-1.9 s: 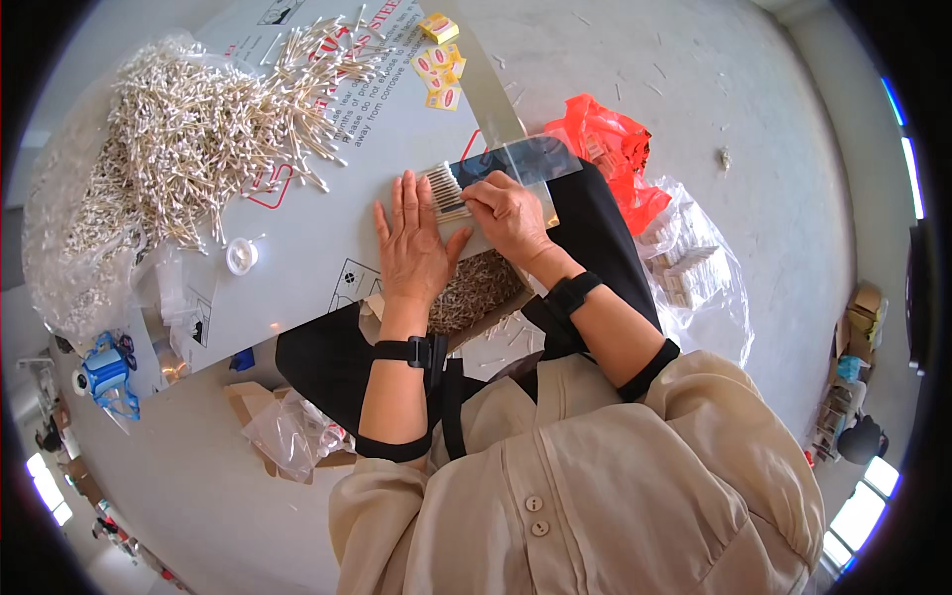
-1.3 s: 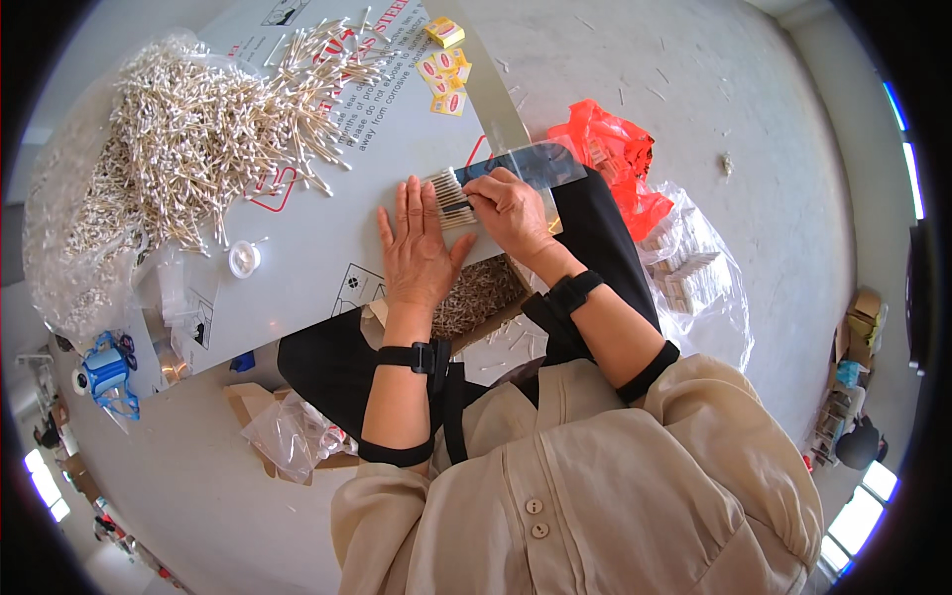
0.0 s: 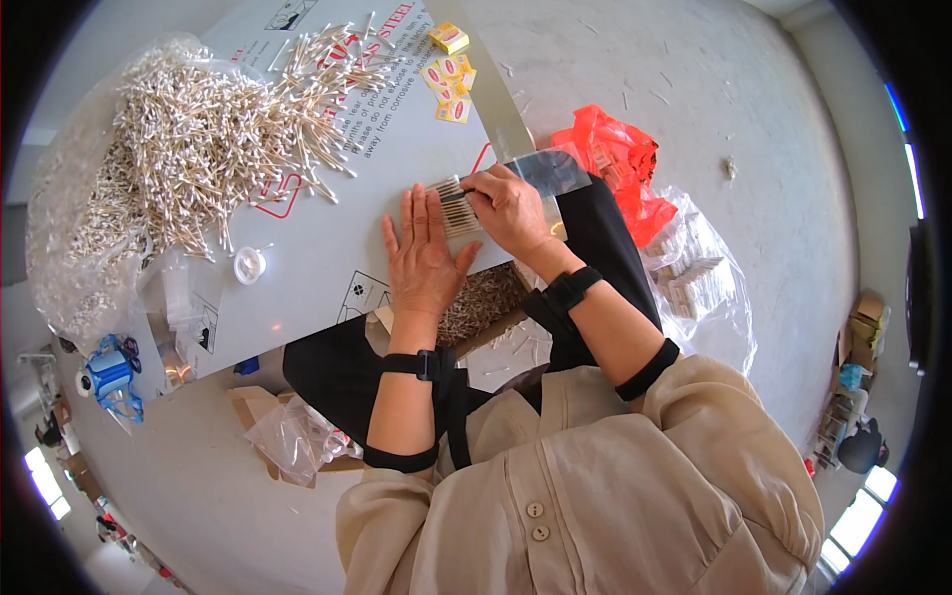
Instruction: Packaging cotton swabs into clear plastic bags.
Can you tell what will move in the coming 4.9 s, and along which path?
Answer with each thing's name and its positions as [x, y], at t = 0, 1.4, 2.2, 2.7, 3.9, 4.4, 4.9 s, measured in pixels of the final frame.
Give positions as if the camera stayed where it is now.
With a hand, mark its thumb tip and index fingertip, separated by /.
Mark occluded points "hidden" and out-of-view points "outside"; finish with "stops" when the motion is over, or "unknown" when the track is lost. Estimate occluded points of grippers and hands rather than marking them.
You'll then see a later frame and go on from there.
row of cotton swabs: [454, 207] [454, 210] [475, 196] [486, 189] [505, 189] stops
dark flat metal plate: [521, 177] [521, 177] [513, 181] hidden [498, 186] stops
small clear plastic bag: [546, 173] [546, 173] [530, 177] hidden [530, 184] [525, 179] [531, 176]
left hand: [473, 242]/[430, 191] [461, 235]/[432, 191] [486, 227]/[453, 180] [504, 214]/[466, 170] [527, 215]/[488, 171] [526, 227]/[490, 180] [523, 221]/[502, 170]
right hand: [473, 193]/[467, 188] [473, 237]/[452, 204] [527, 173]/[531, 171] [509, 180]/[511, 179] [509, 173]/[519, 164] [515, 177]/[522, 171] [531, 163]/[539, 162]

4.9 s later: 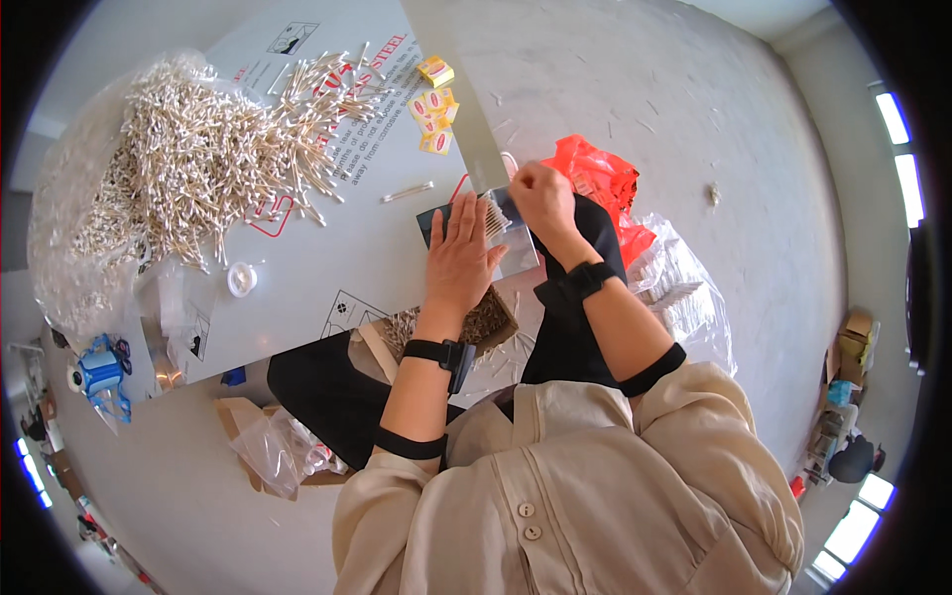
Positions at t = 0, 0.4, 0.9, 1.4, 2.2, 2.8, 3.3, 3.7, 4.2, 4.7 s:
left hand: [500, 248]/[480, 200] [488, 252]/[482, 206] [483, 240]/[477, 194] [483, 250]/[470, 204] [501, 239]/[486, 185] [456, 214]/[457, 208] [457, 208]/[461, 205] [468, 206]/[469, 206] [468, 208]/[472, 200] [450, 203]/[457, 201]
right hand: [509, 193]/[517, 192] [519, 194]/[523, 200] [513, 197]/[514, 199] [512, 197]/[513, 202] [512, 202]/[520, 202] [505, 203]/[510, 202] [500, 211]/[501, 207] [496, 213]/[499, 209] [491, 214]/[497, 210] [500, 208]/[498, 210]

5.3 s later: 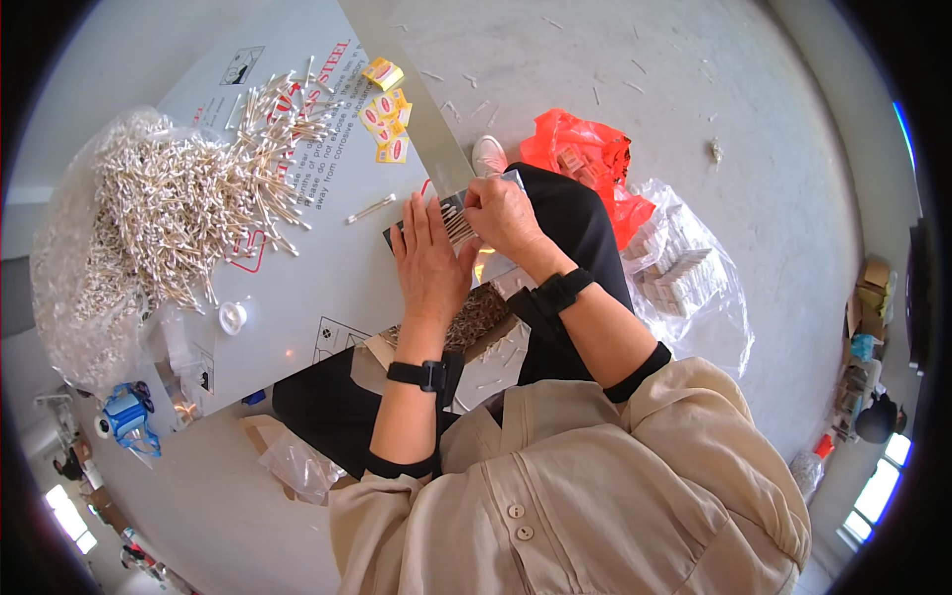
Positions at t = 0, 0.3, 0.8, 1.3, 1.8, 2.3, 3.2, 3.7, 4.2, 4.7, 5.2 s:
row of cotton swabs: [454, 223] [452, 224] [460, 227] [451, 224] hidden hidden hidden hidden hidden [459, 216] [475, 209]
left hand: [460, 237]/[434, 202] [480, 250]/[430, 208] [488, 251]/[442, 209] [489, 249]/[443, 208] [488, 249]/[443, 208] [488, 248]/[441, 208] [482, 251]/[445, 210] [488, 247]/[442, 209] [494, 240]/[455, 196] [446, 219]/[406, 192] [484, 224]/[438, 184]
right hand: [472, 208]/[471, 209] [473, 207]/[473, 208] [469, 213]/[473, 215] [454, 215]/[464, 214] [456, 220]/[462, 218] [452, 212]/[462, 202] [441, 211]/[449, 206] [456, 213]/[461, 203] [458, 205]/[474, 191] [495, 183]/[492, 198] [487, 187]/[483, 200]

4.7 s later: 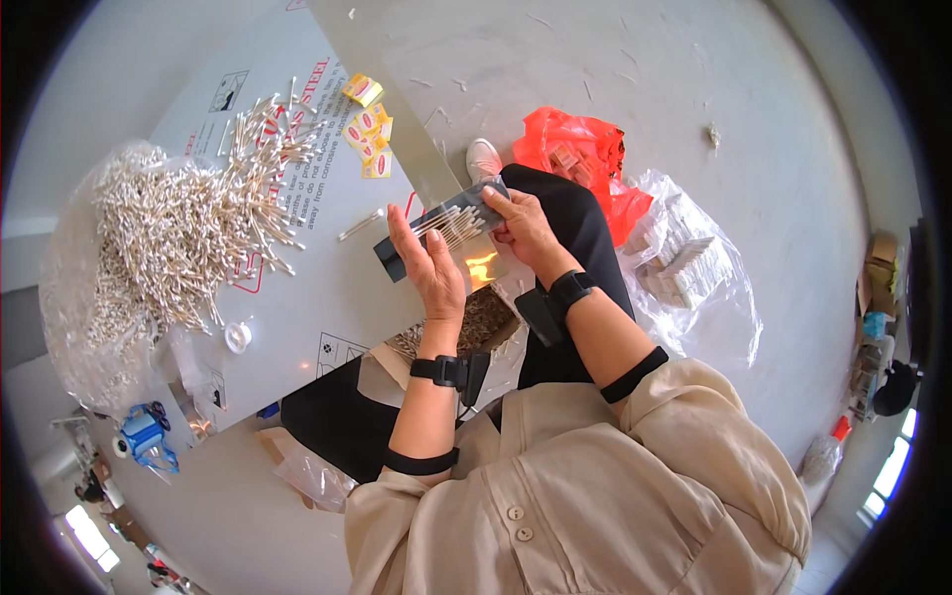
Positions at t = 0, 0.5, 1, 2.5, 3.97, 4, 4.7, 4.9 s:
row of cotton swabs: [448, 226] [463, 217] [471, 221] [453, 221] stops
left hand: [435, 230]/[395, 205] [472, 232]/[424, 195] [492, 251]/[452, 201] [468, 247]/[410, 214] [492, 253]/[439, 212] [488, 252]/[433, 214] [476, 253]/[420, 216] [471, 252]/[411, 219]

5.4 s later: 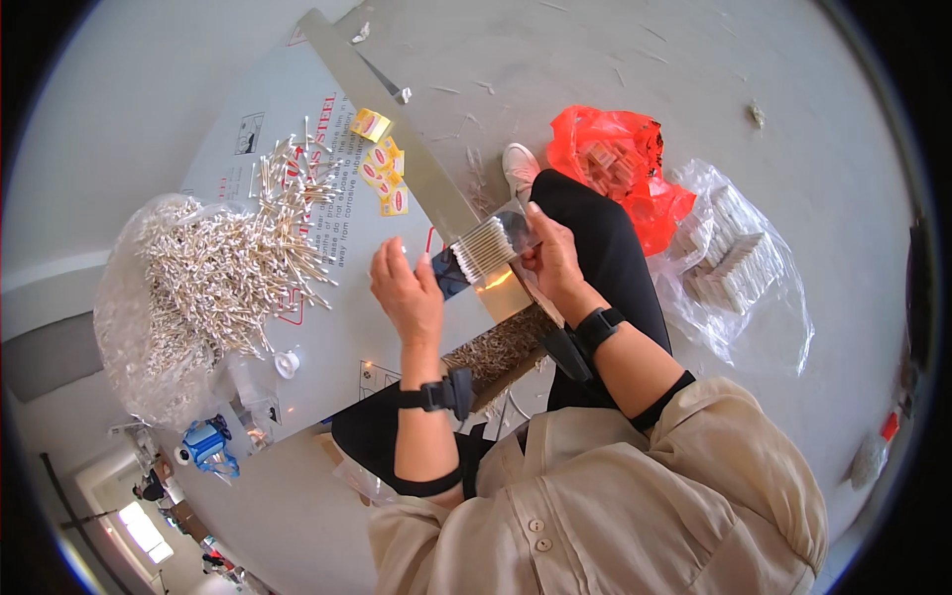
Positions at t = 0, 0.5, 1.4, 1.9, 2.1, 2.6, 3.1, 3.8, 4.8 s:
dark flat metal plate: [473, 256] [465, 262] [457, 270] [469, 257] [465, 256] [469, 254] [462, 262] stops
yellow paper label: [394, 202] [393, 205] [449, 193] [453, 266] [456, 279] [467, 269] [469, 267] [478, 249] [479, 248]
left hand: [429, 254]/[396, 236] [403, 218]/[381, 214] [451, 204]/[440, 188] [442, 257]/[445, 276] [445, 270]/[447, 287] [452, 263]/[447, 273] [460, 257]/[449, 267] [452, 250]/[446, 243] [451, 253]/[441, 261]
right hand: [529, 207]/[523, 227] [525, 207]/[522, 223] [461, 192]/[472, 190] [501, 212]/[519, 194] [496, 227]/[508, 221] [498, 223]/[500, 229] [499, 229]/[503, 237] [499, 225]/[506, 236] [493, 212]/[495, 230]

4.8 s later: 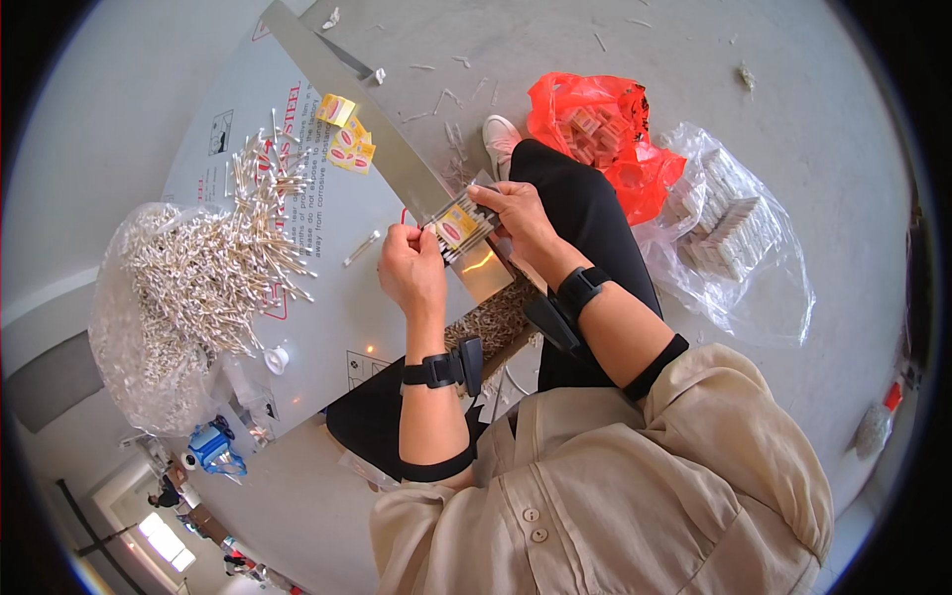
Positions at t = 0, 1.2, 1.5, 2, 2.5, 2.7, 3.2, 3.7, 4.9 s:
dark flat metal plate: [442, 241] [434, 248] [419, 255] stops
loose cotton swabs: [361, 248] [361, 248] [364, 245] [378, 306] [380, 303] [376, 303] [378, 303] [375, 306] [372, 297]
loose cotton swabs: hidden hidden hidden hidden [347, 279] [352, 284] [347, 273] [342, 281] [383, 255]
left hand: [427, 233]/[418, 242] [488, 246]/[425, 220] [374, 250]/[354, 237] [351, 291]/[341, 297] [352, 297]/[348, 305] [344, 294]/[334, 296] [335, 257]/[329, 256] [363, 304]/[351, 303] [361, 267]/[355, 271]
right hand: [468, 187]/[472, 205] [481, 190]/[483, 195] [459, 213]/[458, 199] [406, 282]/[397, 281] stops

